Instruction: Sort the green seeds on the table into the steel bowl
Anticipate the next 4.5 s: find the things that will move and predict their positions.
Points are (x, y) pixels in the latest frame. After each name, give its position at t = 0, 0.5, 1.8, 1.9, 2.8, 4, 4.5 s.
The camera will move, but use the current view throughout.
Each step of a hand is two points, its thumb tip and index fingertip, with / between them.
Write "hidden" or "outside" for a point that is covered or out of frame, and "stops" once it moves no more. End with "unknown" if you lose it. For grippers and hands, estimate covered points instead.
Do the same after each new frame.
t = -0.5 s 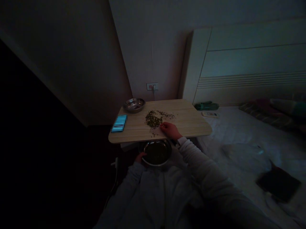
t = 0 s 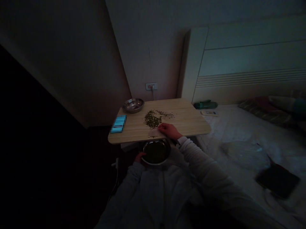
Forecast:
clear plastic scraper: (154, 132) (154, 134) (156, 122) (156, 122) (153, 126) (152, 129) (152, 131)
right hand: (159, 129)/(158, 128) (158, 131)/(157, 130) (159, 122)/(158, 120) (159, 122)/(157, 120) (159, 125)/(156, 123) (158, 127)/(156, 125) (158, 129)/(155, 126)

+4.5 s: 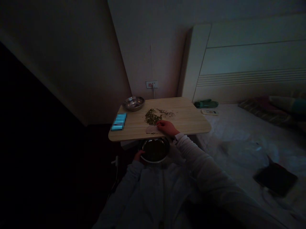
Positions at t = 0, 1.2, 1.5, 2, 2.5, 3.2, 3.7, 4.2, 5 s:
clear plastic scraper: (152, 129) (151, 130) (151, 130) (155, 121) (157, 118) (155, 120) stops
right hand: (158, 127)/(155, 125) (158, 129)/(155, 126) (157, 129)/(154, 127) (160, 122)/(157, 121) (161, 121)/(160, 117) (161, 122)/(158, 119) (160, 122)/(158, 118) (158, 120)/(156, 117) (158, 121)/(155, 119)

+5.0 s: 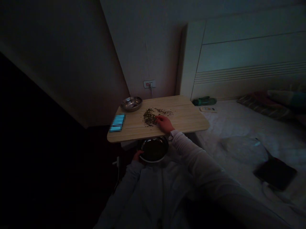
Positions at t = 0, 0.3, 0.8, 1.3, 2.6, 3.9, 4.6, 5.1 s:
clear plastic scraper: (152, 120) (151, 121) (149, 125) (148, 127) (147, 130) (158, 117) stops
right hand: (156, 121)/(154, 118) (155, 121)/(153, 119) (155, 123)/(152, 121) (154, 124)/(152, 122) (155, 128)/(151, 126) (163, 117)/(160, 115) (162, 116)/(160, 114) (162, 119)/(160, 116)

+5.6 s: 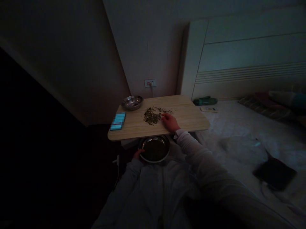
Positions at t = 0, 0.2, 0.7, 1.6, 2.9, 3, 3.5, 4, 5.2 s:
clear plastic scraper: (157, 117) (157, 118) (156, 119) (153, 122) (150, 124) (151, 123) (151, 124) (154, 121) (151, 124)
right hand: (162, 118)/(160, 116) (162, 119)/(159, 116) (161, 120)/(158, 118) (157, 121)/(155, 119) (156, 122)/(153, 121) (156, 122)/(153, 120) (157, 122)/(154, 120) (161, 119)/(158, 118) (156, 123)/(154, 121)

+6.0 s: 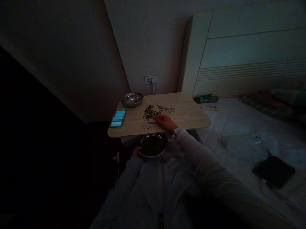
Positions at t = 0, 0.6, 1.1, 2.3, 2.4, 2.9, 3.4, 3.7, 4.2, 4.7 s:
clear plastic scraper: (149, 123) (154, 120) (153, 122) (153, 120) (152, 121) (148, 124) (147, 127) (147, 127) (154, 122) (161, 117)

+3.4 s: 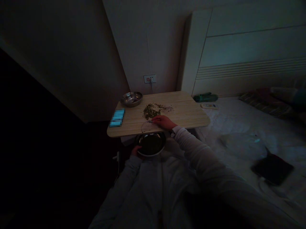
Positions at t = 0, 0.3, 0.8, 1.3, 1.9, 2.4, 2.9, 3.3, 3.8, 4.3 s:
clear plastic scraper: (147, 126) (147, 126) (154, 121) (160, 116) (161, 118) (159, 118) (157, 122) (156, 127) (161, 120) (162, 119)

